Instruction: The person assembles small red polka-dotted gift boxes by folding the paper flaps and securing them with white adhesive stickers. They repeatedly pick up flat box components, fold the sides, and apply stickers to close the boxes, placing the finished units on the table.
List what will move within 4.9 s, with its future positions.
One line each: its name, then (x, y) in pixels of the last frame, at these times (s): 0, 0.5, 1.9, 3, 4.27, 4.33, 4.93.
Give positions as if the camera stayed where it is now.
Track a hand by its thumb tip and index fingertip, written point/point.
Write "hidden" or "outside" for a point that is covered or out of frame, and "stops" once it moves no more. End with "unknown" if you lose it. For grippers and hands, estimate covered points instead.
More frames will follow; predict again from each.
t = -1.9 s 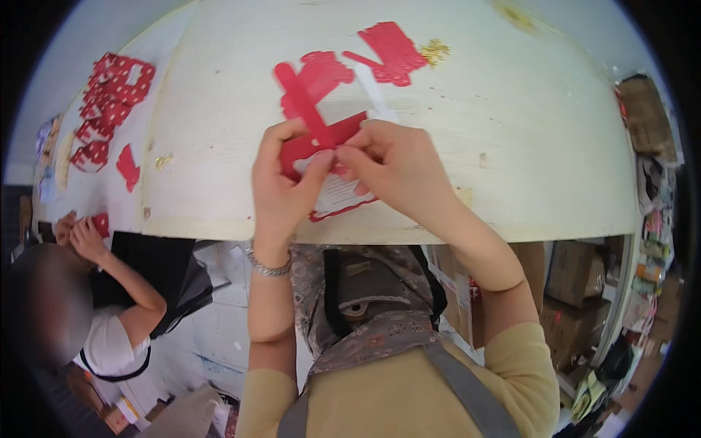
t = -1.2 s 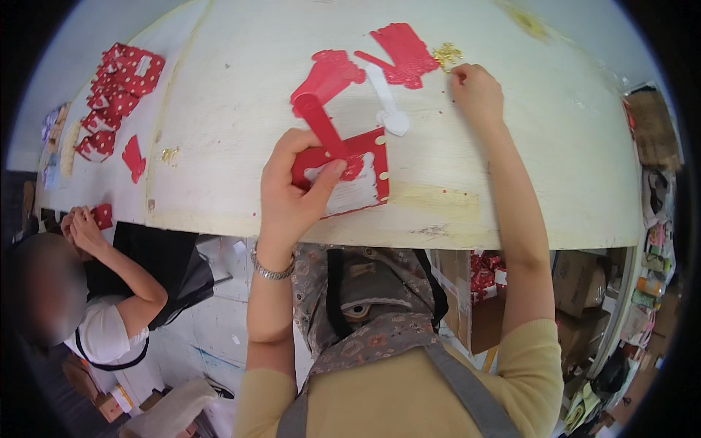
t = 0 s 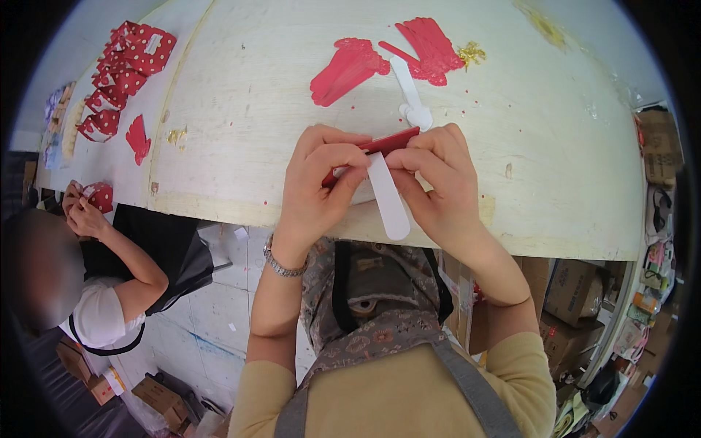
red paper handle strip: (388, 195) (379, 163) (373, 170) (344, 184) (343, 187) (343, 186) (341, 214)
small gold paper fastener: hidden hidden (366, 159) hidden (357, 179) (358, 178) (353, 189)
left hand: (364, 170)/(362, 157) (363, 169)/(359, 149) (356, 174)/(356, 164) (328, 175)/(326, 160) (333, 182)/(347, 167) (333, 178)/(348, 163) (330, 217)/(339, 201)
right hand: (390, 176)/(392, 163) (380, 173)/(386, 162) (374, 176)/(387, 158) (367, 196)/(380, 188) (372, 208)/(376, 193) (371, 207)/(375, 192) (363, 213)/(372, 191)

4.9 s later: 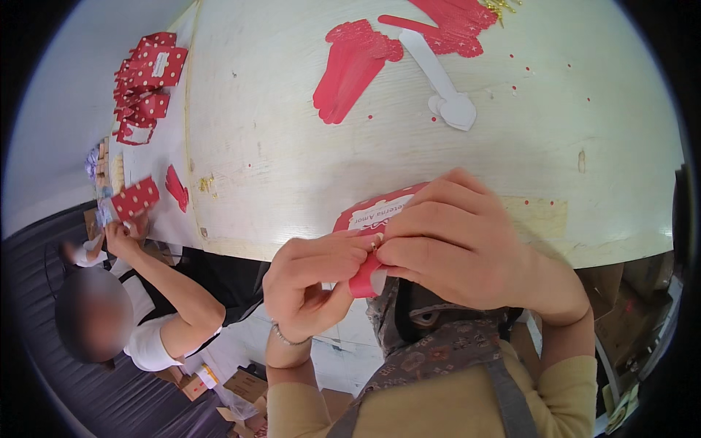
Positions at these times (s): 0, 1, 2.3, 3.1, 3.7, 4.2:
red polka-dot gift box: (378, 217) (383, 228) (395, 238) (421, 243) (550, 346) hidden
red paper handle strip: (365, 278) (389, 278) (404, 300) (422, 253) (560, 314) hidden
left hand: (359, 272)/(359, 265) (373, 253)/(380, 251) (395, 273)/(392, 282) (406, 247)/(400, 247) (434, 292)/(427, 258) (393, 211)/(390, 195)
right hand: (393, 270)/(394, 251) (408, 257)/(397, 259) (417, 274)/(411, 271) (428, 251)/(445, 240) (559, 333)/(566, 310) unknown

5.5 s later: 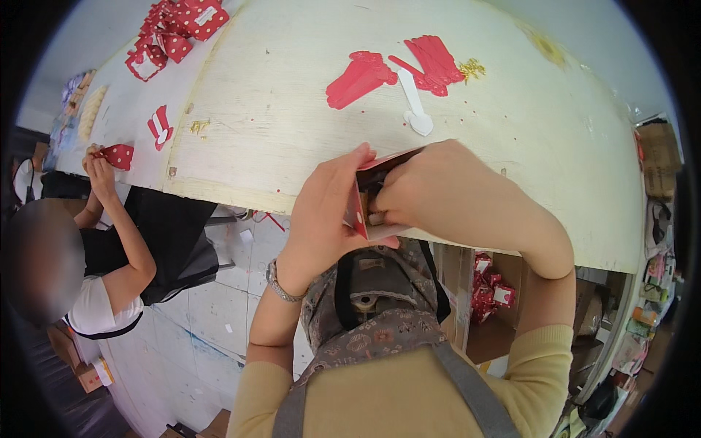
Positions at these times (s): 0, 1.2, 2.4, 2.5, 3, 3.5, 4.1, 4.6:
red polka-dot gift box: (378, 197) (359, 147) (370, 172) (365, 175) (363, 176) (343, 179) (368, 167) (372, 170)
left hand: (394, 244)/(361, 141) (331, 182)/(310, 145) (331, 151)/(339, 151) (335, 150)/(335, 154) (357, 202)/(326, 165) (348, 205)/(323, 170) (346, 150)/(335, 155) (336, 136)/(334, 129)
right hand: (403, 215)/(400, 204) (379, 189)/(401, 144) (380, 162)/(392, 160) (380, 161)/(391, 162) (378, 202)/(394, 172) (379, 210)/(389, 178) (390, 155)/(401, 140) (380, 142)/(396, 144)

